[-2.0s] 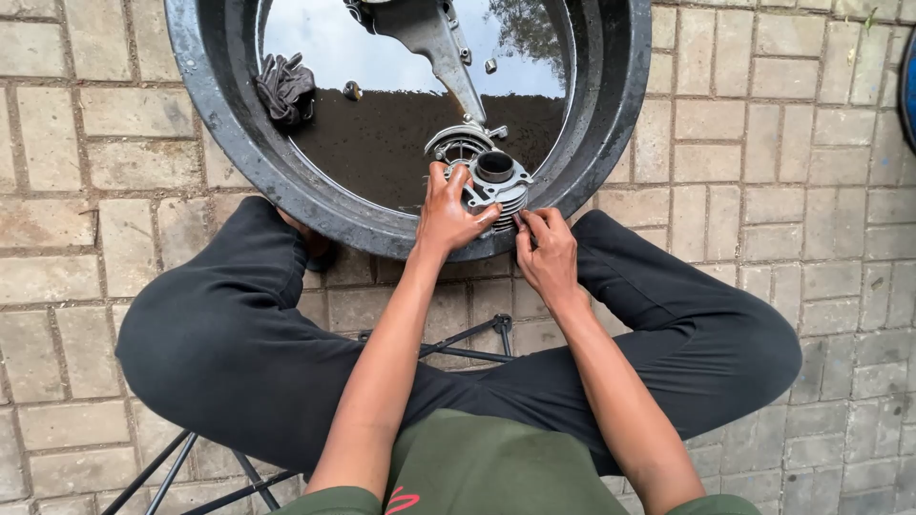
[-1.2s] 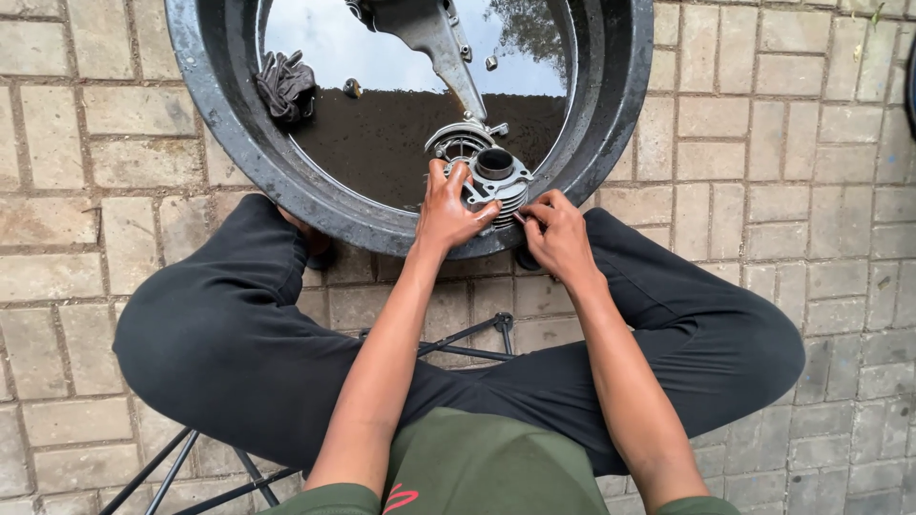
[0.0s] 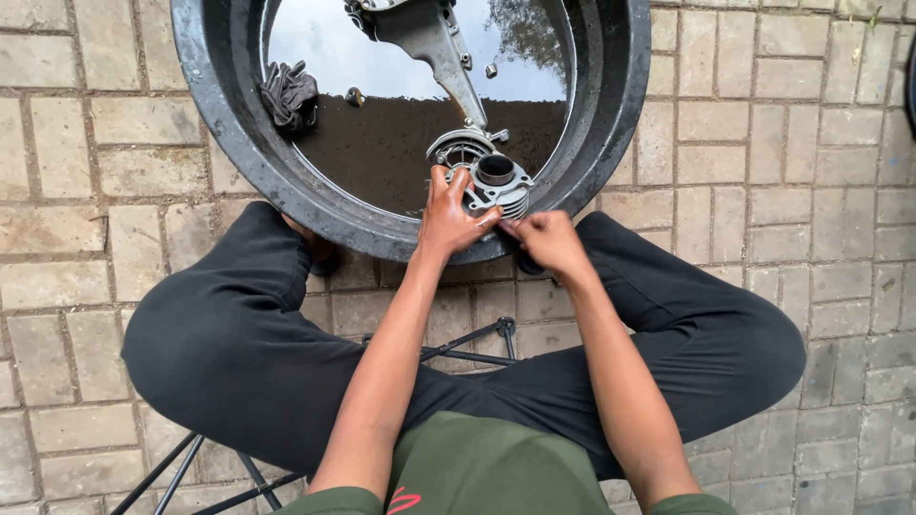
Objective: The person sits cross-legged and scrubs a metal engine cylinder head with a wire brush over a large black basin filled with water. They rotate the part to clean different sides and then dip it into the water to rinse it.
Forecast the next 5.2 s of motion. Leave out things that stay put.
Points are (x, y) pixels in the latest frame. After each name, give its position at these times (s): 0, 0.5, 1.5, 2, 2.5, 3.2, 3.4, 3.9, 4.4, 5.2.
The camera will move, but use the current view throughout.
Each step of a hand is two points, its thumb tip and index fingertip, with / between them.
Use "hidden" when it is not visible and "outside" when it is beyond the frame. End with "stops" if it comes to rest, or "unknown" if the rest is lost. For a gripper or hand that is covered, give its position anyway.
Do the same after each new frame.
thin brown scrubbing strip: (508, 227) (508, 227) (512, 223) (513, 220) (514, 218) (511, 218) (518, 217) (517, 219) (513, 222) (525, 214)
right hand: (512, 222)/(512, 234) (517, 224)/(517, 234) (519, 219)/(517, 232) (523, 212)/(520, 225) (522, 210)/(522, 220) (524, 214)/(521, 223) (526, 210)/(522, 219) (523, 212)/(520, 220) (522, 216)/(520, 226) (534, 207)/(530, 217)

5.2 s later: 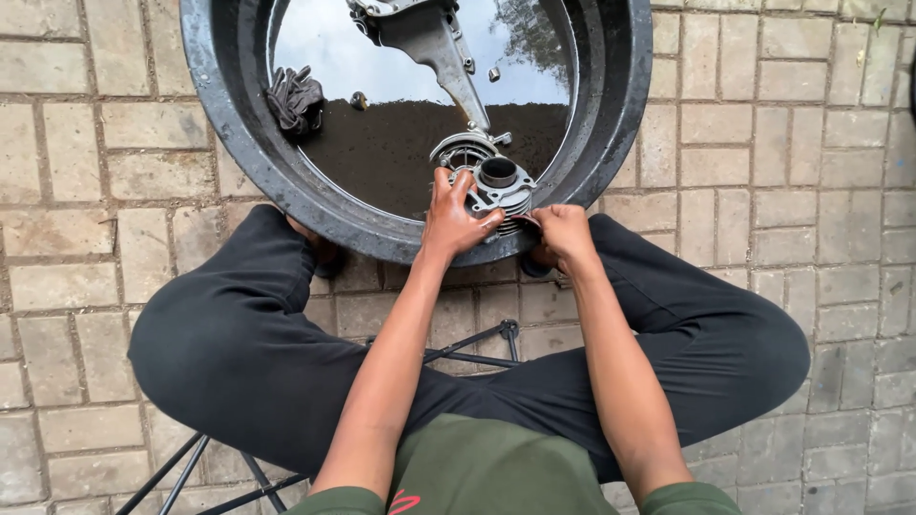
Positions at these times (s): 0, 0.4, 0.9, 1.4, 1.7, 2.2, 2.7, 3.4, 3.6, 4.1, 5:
finned metal engine cylinder: (495, 195) (495, 195) (496, 196) (497, 196) (497, 196) (496, 195) (497, 194) (428, 131) (377, 109) stops
thin brown scrubbing strip: (530, 219) (512, 231) (517, 229) (552, 204) (543, 218) (535, 238) (535, 236) (523, 205) stops
left hand: (504, 216)/(473, 196) (503, 215)/(473, 195) (503, 216)/(472, 196) (504, 216)/(472, 196) (504, 215)/(473, 197) (504, 213)/(472, 195) (506, 213)/(473, 195) (430, 150)/(398, 149) (397, 121)/(360, 122) (397, 137)/(366, 126) (396, 151)/(354, 98)
right hand: (538, 211)/(534, 222) (520, 224)/(518, 236) (526, 225)/(523, 233) (555, 207)/(555, 216) (535, 229)/(542, 229) (524, 228)/(532, 231) (525, 222)/(533, 223) (522, 213)/(526, 211) (510, 209)/(515, 208) stops

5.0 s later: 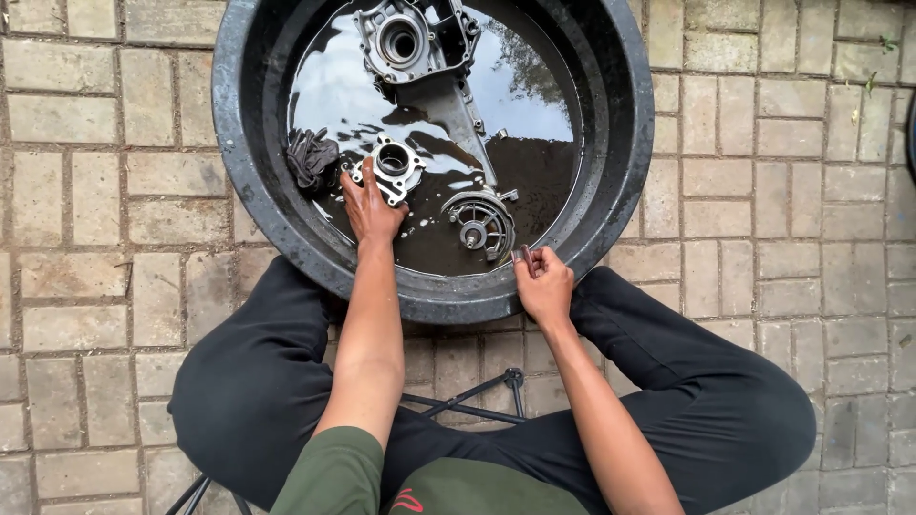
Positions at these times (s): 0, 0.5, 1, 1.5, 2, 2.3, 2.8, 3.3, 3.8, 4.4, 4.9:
finned metal engine cylinder: (389, 169) (387, 171) (383, 170) (386, 170) (375, 169) (391, 169) (429, 209) (425, 209) (416, 190) (435, 199) (441, 206)
thin brown scrubbing strip: (525, 259) (528, 257) (530, 256) (529, 255) (531, 255) (530, 256) (531, 226) (507, 201) (471, 212) (491, 222) (486, 185)
left hand: (405, 208)/(367, 160) (411, 169)/(421, 145) (406, 171)/(410, 143) (414, 185)/(416, 154) (416, 182)/(410, 148) (404, 173)/(384, 133) (453, 225)/(420, 157) (449, 221)/(394, 170) (446, 209)/(396, 154) (465, 230)/(434, 169) (469, 232)/(435, 173)
right hand: (519, 264)/(524, 266) (520, 262)/(526, 265) (523, 261)/(528, 263) (527, 258)/(529, 261) (525, 257)/(529, 262) (527, 256)/(530, 259) (531, 231)/(530, 223) (519, 203)/(513, 197) (479, 218)/(479, 215) (492, 225)/(494, 229) (490, 198)/(492, 196)

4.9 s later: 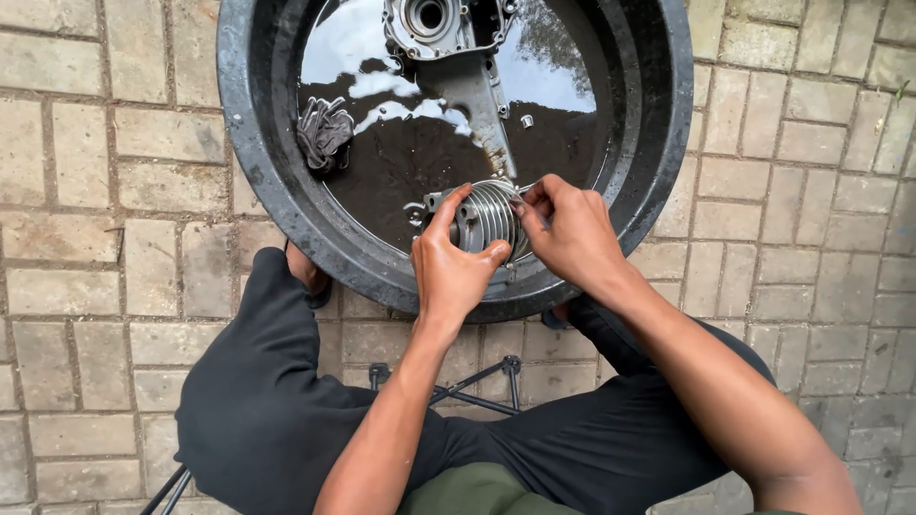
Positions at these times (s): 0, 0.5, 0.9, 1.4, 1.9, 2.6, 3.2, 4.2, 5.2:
finned metal engine cylinder: (475, 220) (461, 218) (457, 214) (458, 212) (455, 211) (452, 213) (470, 214) (500, 175) (442, 190)
thin brown scrubbing strip: (521, 197) (513, 267) (507, 248) (510, 221) (519, 223) (524, 227) (547, 273) (564, 291) (565, 221)
left hand: (503, 250)/(471, 183) (489, 240)/(450, 185) (485, 233)/(443, 179) (487, 238)/(451, 178) (482, 237)/(445, 178) (483, 246)/(454, 181) (494, 255)/(481, 179) (444, 189)/(421, 173) (423, 225)/(396, 218)
right hand: (524, 212)/(526, 209) (507, 244)/(514, 240) (510, 257)/(515, 254) (514, 227)/(515, 222) (519, 234)/(508, 227) (507, 231)/(505, 235) (497, 217)/(496, 222) (579, 162)/(537, 215) (560, 225)/(542, 179)

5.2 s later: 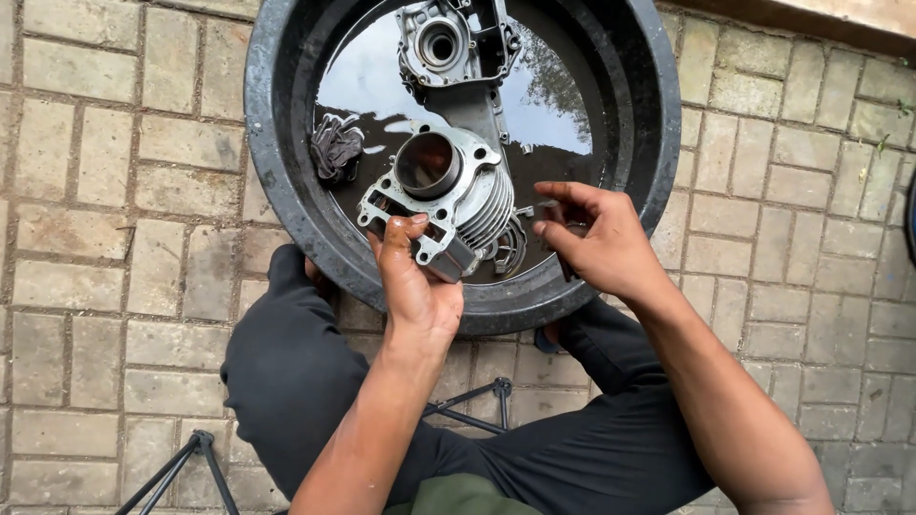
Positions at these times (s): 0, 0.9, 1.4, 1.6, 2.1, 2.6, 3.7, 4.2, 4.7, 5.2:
finned metal engine cylinder: (441, 195) (443, 199) (439, 198) (440, 199) (436, 201) (435, 200) (442, 202) (446, 204) (453, 207) (452, 210)
thin brown scrubbing strip: (554, 229) (525, 258) (520, 257) (517, 257) (517, 243) (513, 246) (527, 257) (529, 272) stops
left hand: (422, 225)/(397, 218) (433, 228)/(400, 220) (433, 230)/(396, 219) (436, 229)/(400, 218) (434, 228)/(397, 219) (429, 225)/(395, 217) (436, 226)/(397, 214) (435, 230)/(402, 221) stops
right hand: (549, 231)/(534, 189) (514, 246)/(513, 239) (513, 246)/(510, 240) (510, 252)/(510, 244) (516, 259)/(514, 240) (516, 250)/(516, 240) (515, 232)/(524, 231) (507, 251)/(520, 249) (516, 261)/(525, 250) (513, 262)/(521, 253)

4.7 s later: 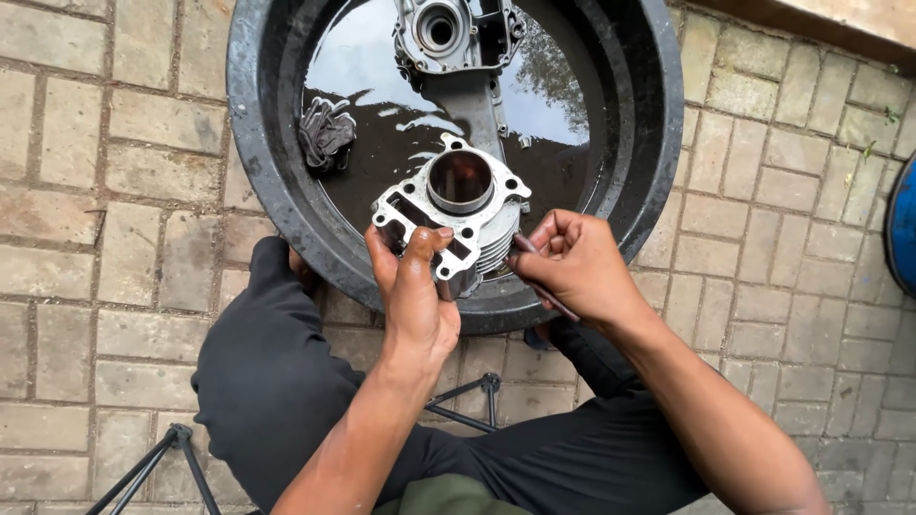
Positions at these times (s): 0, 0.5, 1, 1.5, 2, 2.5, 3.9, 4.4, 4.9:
thin brown scrubbing strip: (538, 278) (534, 278) (531, 275) (536, 264) (538, 262) (532, 256) (537, 255) (538, 225) (510, 259)
right hand: (520, 265)/(529, 254) (516, 266)/(524, 257) (513, 257)/(526, 253) (520, 242)/(534, 238) (521, 240)/(542, 239) (521, 222)/(538, 225) (526, 244)/(545, 243) (527, 225)/(546, 229) (496, 263)/(517, 262)

